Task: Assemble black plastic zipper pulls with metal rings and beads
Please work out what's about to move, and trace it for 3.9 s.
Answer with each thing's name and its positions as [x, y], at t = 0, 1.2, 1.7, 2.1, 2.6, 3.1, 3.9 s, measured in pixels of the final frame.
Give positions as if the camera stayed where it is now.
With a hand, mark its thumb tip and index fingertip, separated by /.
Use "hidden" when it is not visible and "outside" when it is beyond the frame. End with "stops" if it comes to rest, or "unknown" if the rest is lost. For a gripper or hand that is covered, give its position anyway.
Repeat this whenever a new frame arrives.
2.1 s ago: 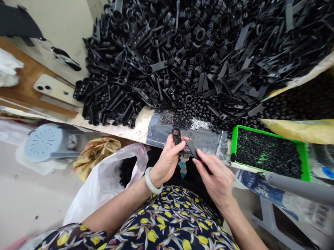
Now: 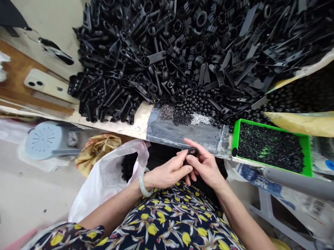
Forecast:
black plastic piece with ring head: [192, 153] [189, 151] [191, 147] [189, 150] [189, 152] [191, 152] [188, 162]
flat black plastic tab: [186, 162] [177, 157] [179, 155] [178, 155] [176, 154] [174, 154] [177, 165]
left hand: [197, 167]/[201, 165] [188, 161]/[194, 149] [185, 156]/[190, 147] [184, 157]/[189, 157] [183, 159]/[185, 163] [180, 157]/[180, 144] [192, 170]/[200, 157]
right hand: [187, 157]/[185, 140] [185, 155]/[181, 149] [184, 151]/[180, 145] [179, 156]/[176, 147] [179, 155]/[176, 148] [183, 155]/[181, 151] [180, 163]/[180, 165]

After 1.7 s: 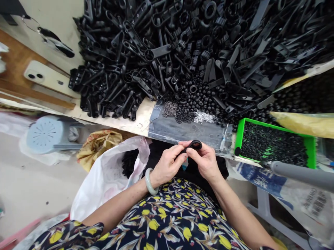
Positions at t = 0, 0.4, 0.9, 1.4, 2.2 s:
black plastic piece with ring head: [194, 146] [193, 149] [192, 151] [195, 150] [191, 160]
flat black plastic tab: [182, 153] [181, 153] [179, 153] [177, 152] [180, 163]
left hand: [188, 154]/[193, 145] [188, 156]/[192, 156] [186, 157]/[188, 162] [183, 155]/[183, 142] [196, 169]/[204, 156]
right hand: [187, 149]/[184, 143] [183, 154]/[179, 145] [182, 154]/[179, 146] [187, 153]/[184, 149] [183, 161]/[183, 163]

